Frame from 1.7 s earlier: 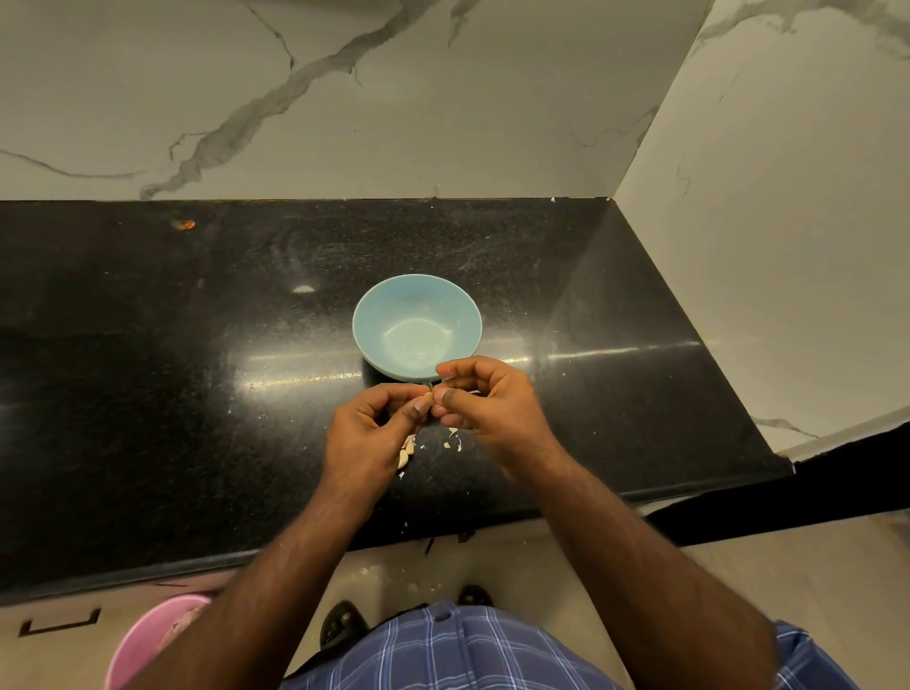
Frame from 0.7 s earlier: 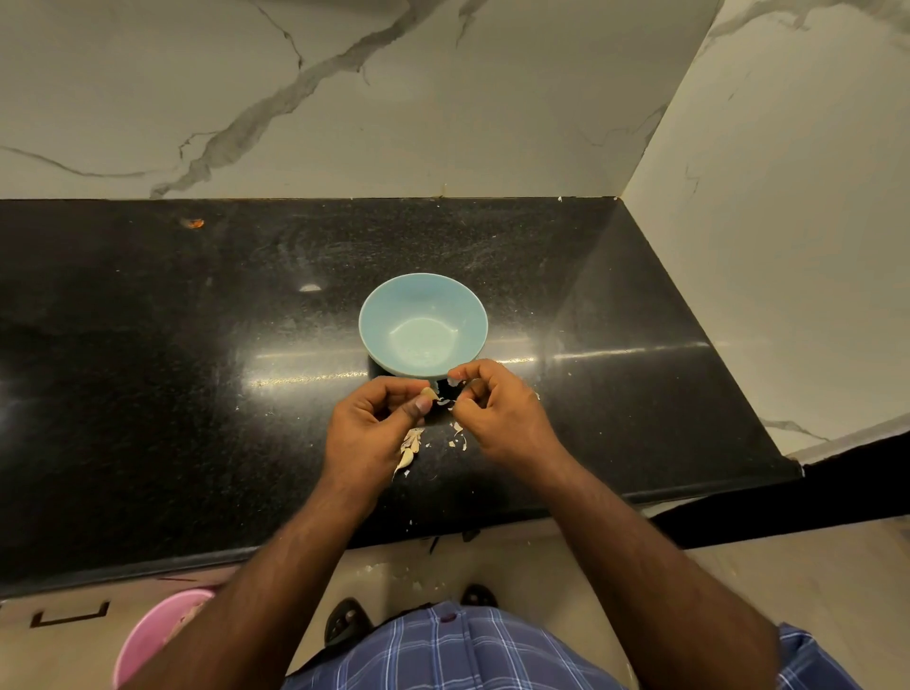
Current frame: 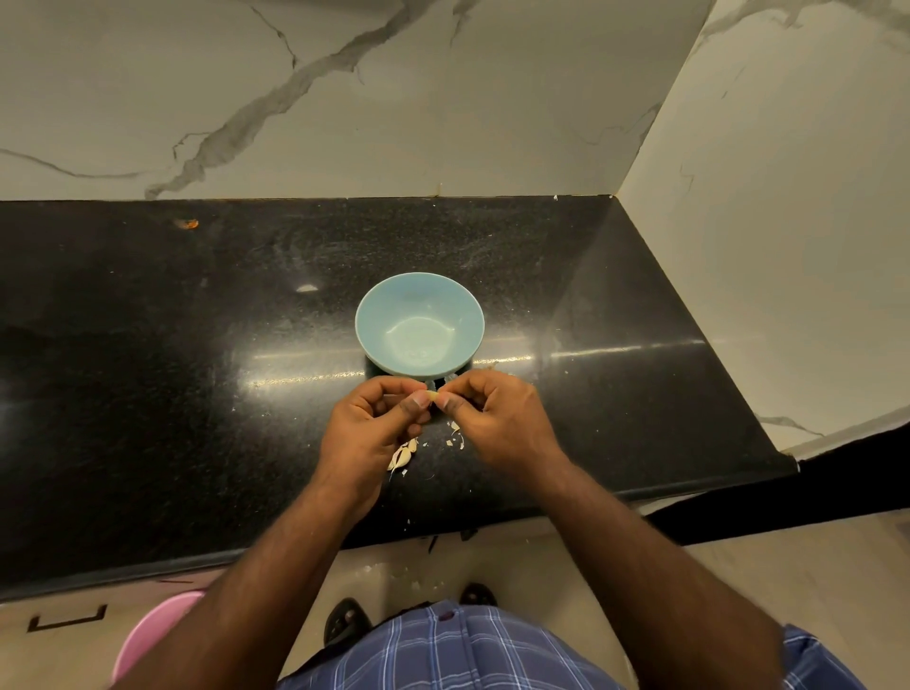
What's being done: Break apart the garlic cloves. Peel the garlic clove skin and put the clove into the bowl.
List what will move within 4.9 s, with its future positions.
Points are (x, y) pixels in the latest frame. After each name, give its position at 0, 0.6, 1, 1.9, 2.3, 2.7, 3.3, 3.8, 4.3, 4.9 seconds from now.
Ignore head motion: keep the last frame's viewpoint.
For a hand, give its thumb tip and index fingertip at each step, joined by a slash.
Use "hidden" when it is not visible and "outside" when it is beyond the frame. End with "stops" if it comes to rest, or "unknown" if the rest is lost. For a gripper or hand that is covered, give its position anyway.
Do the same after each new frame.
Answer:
small garlic clove: (432, 396) (432, 395) (434, 402) (432, 405) (434, 411) (437, 409) (439, 402) (447, 368) (454, 339) (423, 328)
left hand: (425, 398)/(422, 391) (427, 407)/(425, 393) (431, 414)/(426, 395) (423, 413)/(421, 398) (421, 406)/(427, 397) (427, 407)/(428, 406) (433, 395)/(438, 402) (402, 393)/(412, 390) (371, 417)/(378, 404) (369, 417)/(378, 417)
right hand: (442, 393)/(438, 395) (445, 400)/(438, 402) (448, 399)/(440, 407) (488, 394)/(484, 379) (491, 381)/(488, 379) (481, 386)/(491, 402) (445, 410)/(440, 388) (467, 387)/(465, 380) (457, 345)/(453, 330) (456, 337)/(450, 348)

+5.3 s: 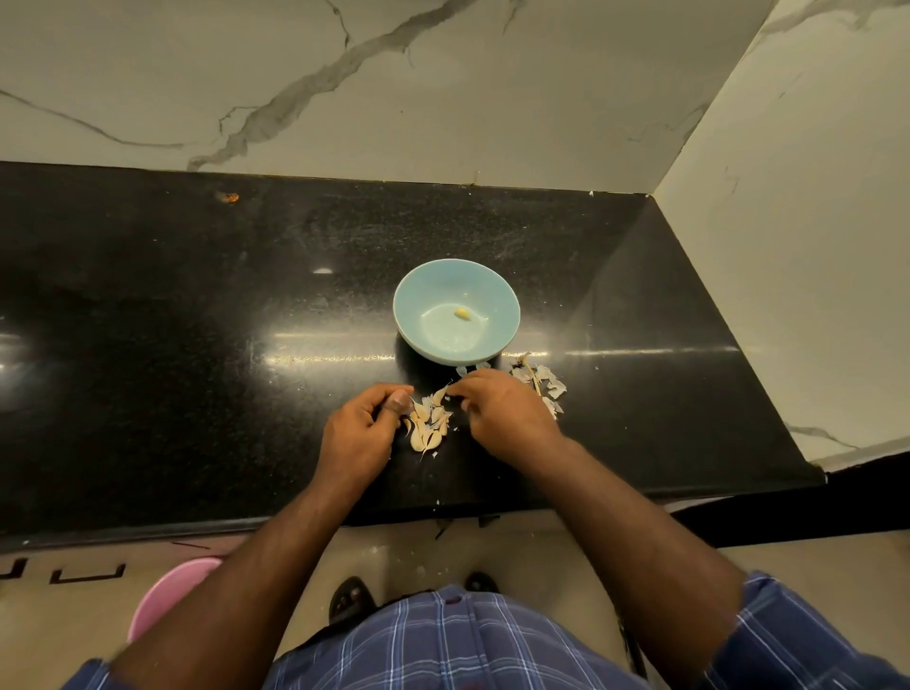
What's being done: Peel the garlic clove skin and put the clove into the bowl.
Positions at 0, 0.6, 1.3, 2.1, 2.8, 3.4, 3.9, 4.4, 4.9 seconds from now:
small garlic clove: (439, 396) (445, 406) (464, 386) (474, 382) (479, 383) (485, 379) stops
left hand: (399, 393)/(411, 387) (398, 396)/(408, 388) (465, 410)/(462, 391) (475, 386)/(473, 384) (480, 387)/(479, 382) (483, 384)/(483, 381) (474, 381)/(480, 365) stops
right hand: (468, 401)/(443, 381) (461, 408)/(448, 398) (462, 387)/(465, 390) (482, 367)/(476, 378) (480, 379)/(477, 377) (487, 379)/(490, 364) stops

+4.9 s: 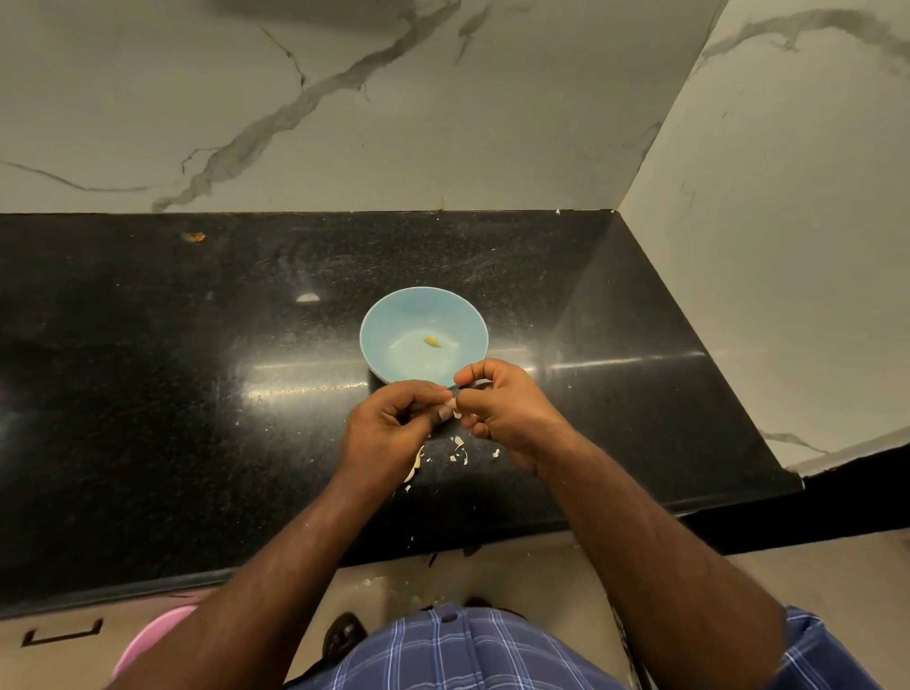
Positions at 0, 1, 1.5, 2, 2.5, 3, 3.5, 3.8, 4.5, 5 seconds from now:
small garlic clove: (454, 404) (444, 400) (438, 403) (439, 407) (431, 413) (439, 421) (443, 412) (445, 406) stops
left hand: (443, 410)/(446, 394) (437, 405)/(440, 393) (429, 406)/(433, 395) (431, 408)/(433, 398) (423, 409)/(433, 402) (433, 407)/(446, 410) (431, 409)/(444, 420) (431, 407)/(442, 413) (441, 416)/(442, 399) (442, 413)/(446, 396)
right hand: (458, 407)/(456, 388) (450, 397)/(451, 380) (446, 402)/(442, 377) (452, 406)/(444, 382) (484, 406)/(477, 411) (448, 414)/(439, 402) (448, 417)/(447, 401) (450, 412)/(445, 393) (457, 410)/(457, 383) (451, 406)/(454, 382)

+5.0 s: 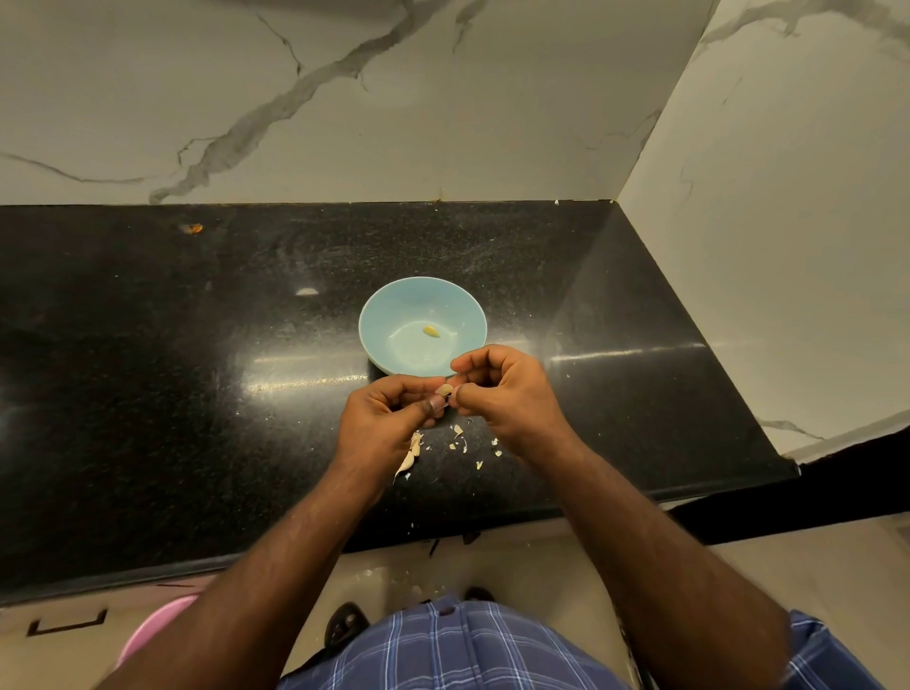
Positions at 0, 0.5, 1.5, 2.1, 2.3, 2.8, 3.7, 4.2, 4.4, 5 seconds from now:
left hand: (441, 400)/(445, 383) (435, 394)/(439, 378) (422, 384)/(432, 387) (428, 389)/(442, 397) (431, 386)/(446, 395) (428, 384)/(444, 390) (428, 388)/(438, 379) (443, 395)/(449, 379) stops
right hand: (450, 394)/(453, 370) (450, 387)/(453, 364) (466, 393)/(458, 397) (447, 394)/(448, 370) (443, 389)/(444, 378) (442, 390)/(443, 368) (458, 390)/(457, 370) (456, 389)/(454, 369) (458, 386)/(457, 367) (465, 388)/(456, 377)

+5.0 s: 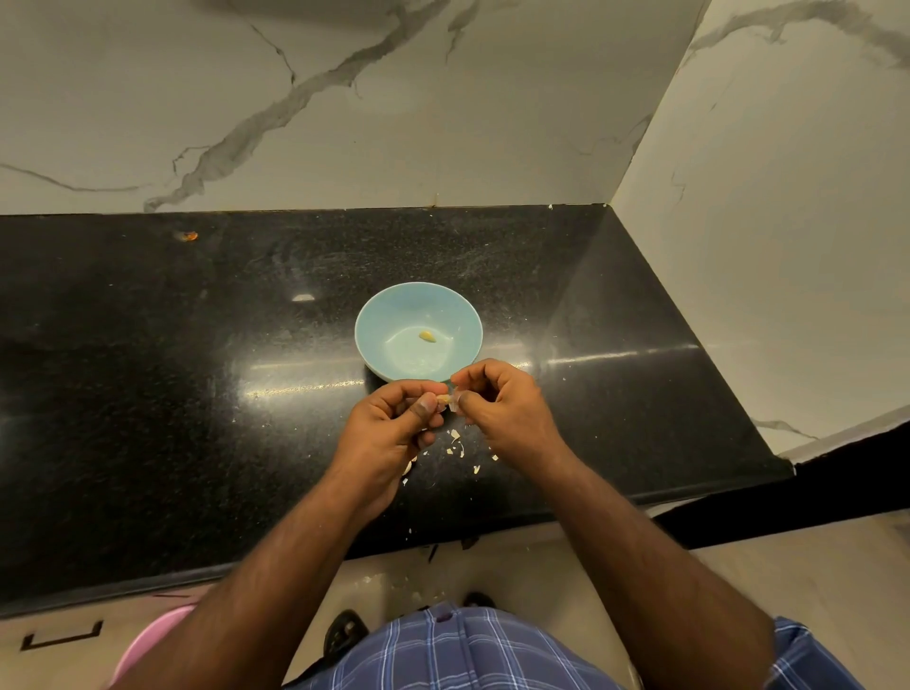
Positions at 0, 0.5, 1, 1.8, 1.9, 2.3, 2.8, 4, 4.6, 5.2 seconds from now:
right hand: (461, 392)/(452, 381) (454, 407)/(448, 384) (447, 399)/(438, 389) (447, 405)/(435, 385) (446, 404)/(439, 380) (445, 400)/(438, 391) (451, 397)/(453, 385) (453, 399)/(454, 363) (455, 396)/(459, 362) (446, 391)/(448, 352)

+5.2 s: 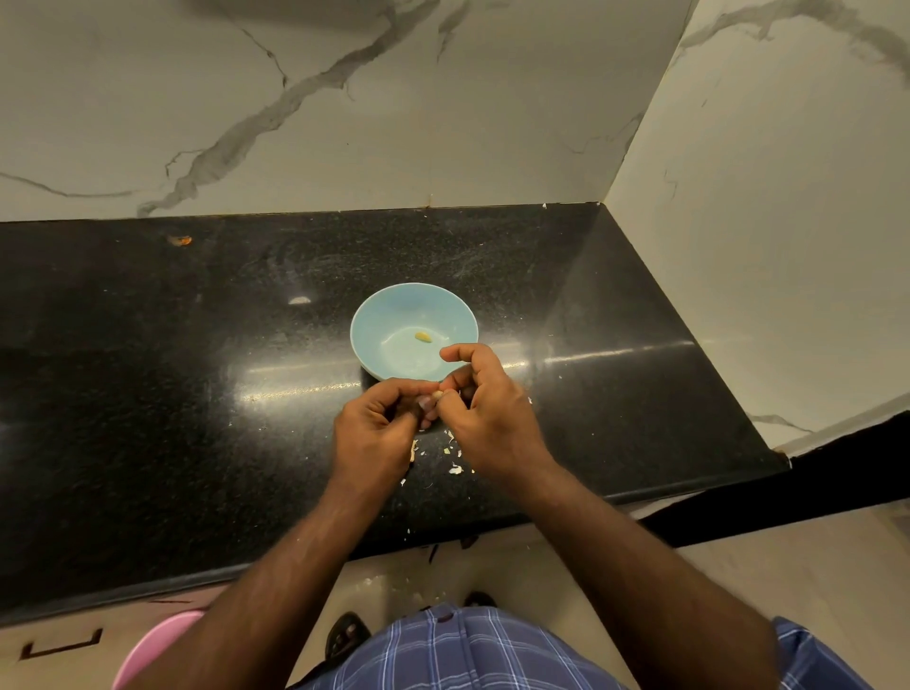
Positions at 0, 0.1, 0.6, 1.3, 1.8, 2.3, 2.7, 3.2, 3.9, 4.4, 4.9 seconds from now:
small garlic clove: (437, 394) (436, 393) (434, 393) (425, 379) (431, 392) (423, 382) (432, 390) (427, 386) (441, 401) stops
left hand: (420, 405)/(436, 387) (417, 406)/(436, 388) (429, 394)/(441, 379) (424, 394)/(424, 371) (436, 400)/(434, 383) (423, 395)/(423, 373) (430, 402)/(431, 379) (423, 393)/(427, 376) (429, 406)/(437, 394) stops
right hand: (442, 390)/(443, 352) (443, 390)/(442, 352) (443, 391)/(452, 358) (455, 404)/(457, 383) (436, 392)/(442, 367) (460, 399)/(455, 388) (452, 389)/(454, 373) (458, 413)/(452, 401) (459, 391)/(455, 378) (454, 397)/(441, 379) (449, 399)/(445, 367)

